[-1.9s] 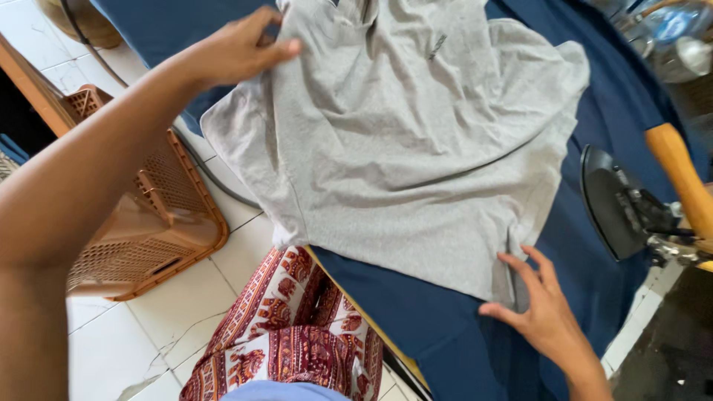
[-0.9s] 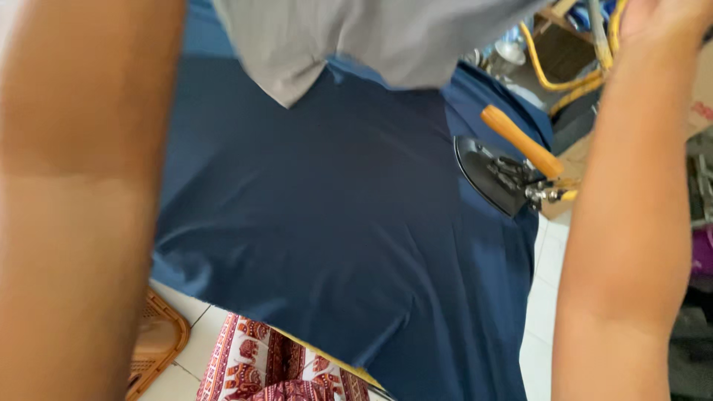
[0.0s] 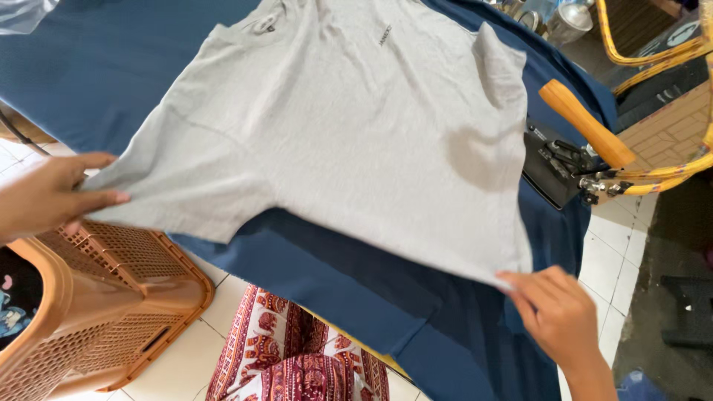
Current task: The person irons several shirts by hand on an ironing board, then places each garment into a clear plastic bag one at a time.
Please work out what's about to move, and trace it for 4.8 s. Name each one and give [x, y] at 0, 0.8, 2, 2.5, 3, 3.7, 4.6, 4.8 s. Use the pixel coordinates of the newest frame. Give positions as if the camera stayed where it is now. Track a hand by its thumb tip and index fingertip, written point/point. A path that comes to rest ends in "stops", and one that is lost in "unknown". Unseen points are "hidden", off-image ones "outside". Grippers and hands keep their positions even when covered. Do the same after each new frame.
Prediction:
grey T-shirt: [351, 139] [357, 118] stops
black steam iron with wooden handle: [563, 150] [571, 146] [460, 178] [451, 107] [355, 57] [261, 18] [236, 67] [290, 116]
left hand: [124, 204]/[122, 174] [407, 162]/[408, 113] [345, 88]/[324, 46] [208, 35]/[183, 21] [213, 26]/[194, 26] outside/[179, 7] outside outside
right hand: [508, 290]/[502, 275] [569, 116]/[602, 105] [474, 153]/[483, 128] [454, 83]/[465, 59] [353, 23]/[384, 14] outside [254, 33]/[235, 5] [322, 97]/[312, 60]

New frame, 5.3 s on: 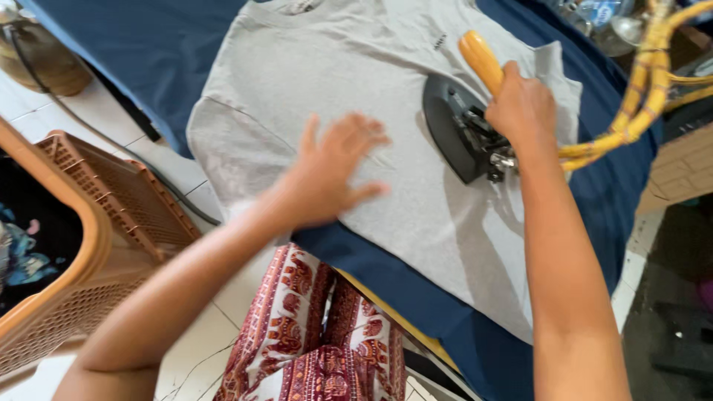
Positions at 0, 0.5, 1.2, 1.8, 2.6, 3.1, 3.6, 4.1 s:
black steam iron with wooden handle: [468, 120] [434, 190] [399, 97] [472, 215] [498, 231] [451, 278] [379, 158] [298, 152]
left hand: [379, 192]/[377, 138] [387, 219]/[337, 154] [385, 222]/[338, 160] [369, 220]/[335, 161] [382, 205]/[374, 148] [240, 153]/[223, 103] [226, 65]/[218, 50] [223, 59]/[211, 57]
right hand: [497, 100]/[509, 79] [450, 182]/[453, 153] [423, 78]/[425, 53] [505, 202]/[514, 176] [526, 223]/[527, 202] [488, 268]/[480, 238] [400, 136]/[399, 114] [322, 122]/[321, 90]

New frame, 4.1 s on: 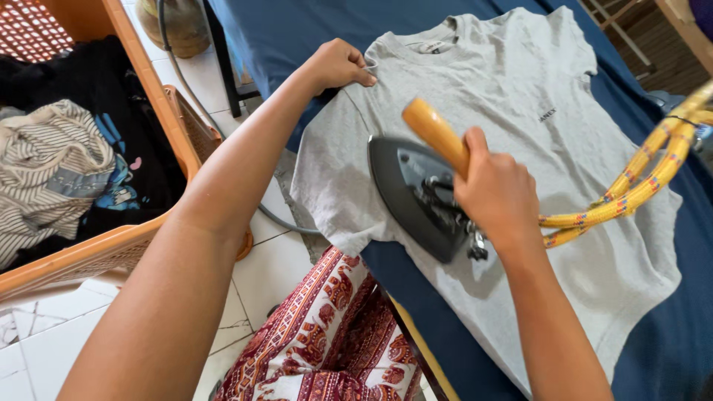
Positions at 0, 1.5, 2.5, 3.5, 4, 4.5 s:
black steam iron with wooden handle: [423, 189] [479, 188] [424, 104] [576, 230] [547, 300] [600, 305]
left hand: [373, 82]/[362, 76] [399, 114]/[407, 91] [358, 22]/[368, 20] [421, 120]/[444, 83] [486, 188]/[491, 148] [491, 185]/[495, 144]
right hand: [457, 172]/[469, 145] [504, 183]/[522, 132] [452, 83]/[447, 40] [621, 225]/[637, 204] [580, 302]/[595, 273] [645, 309]/[665, 294]

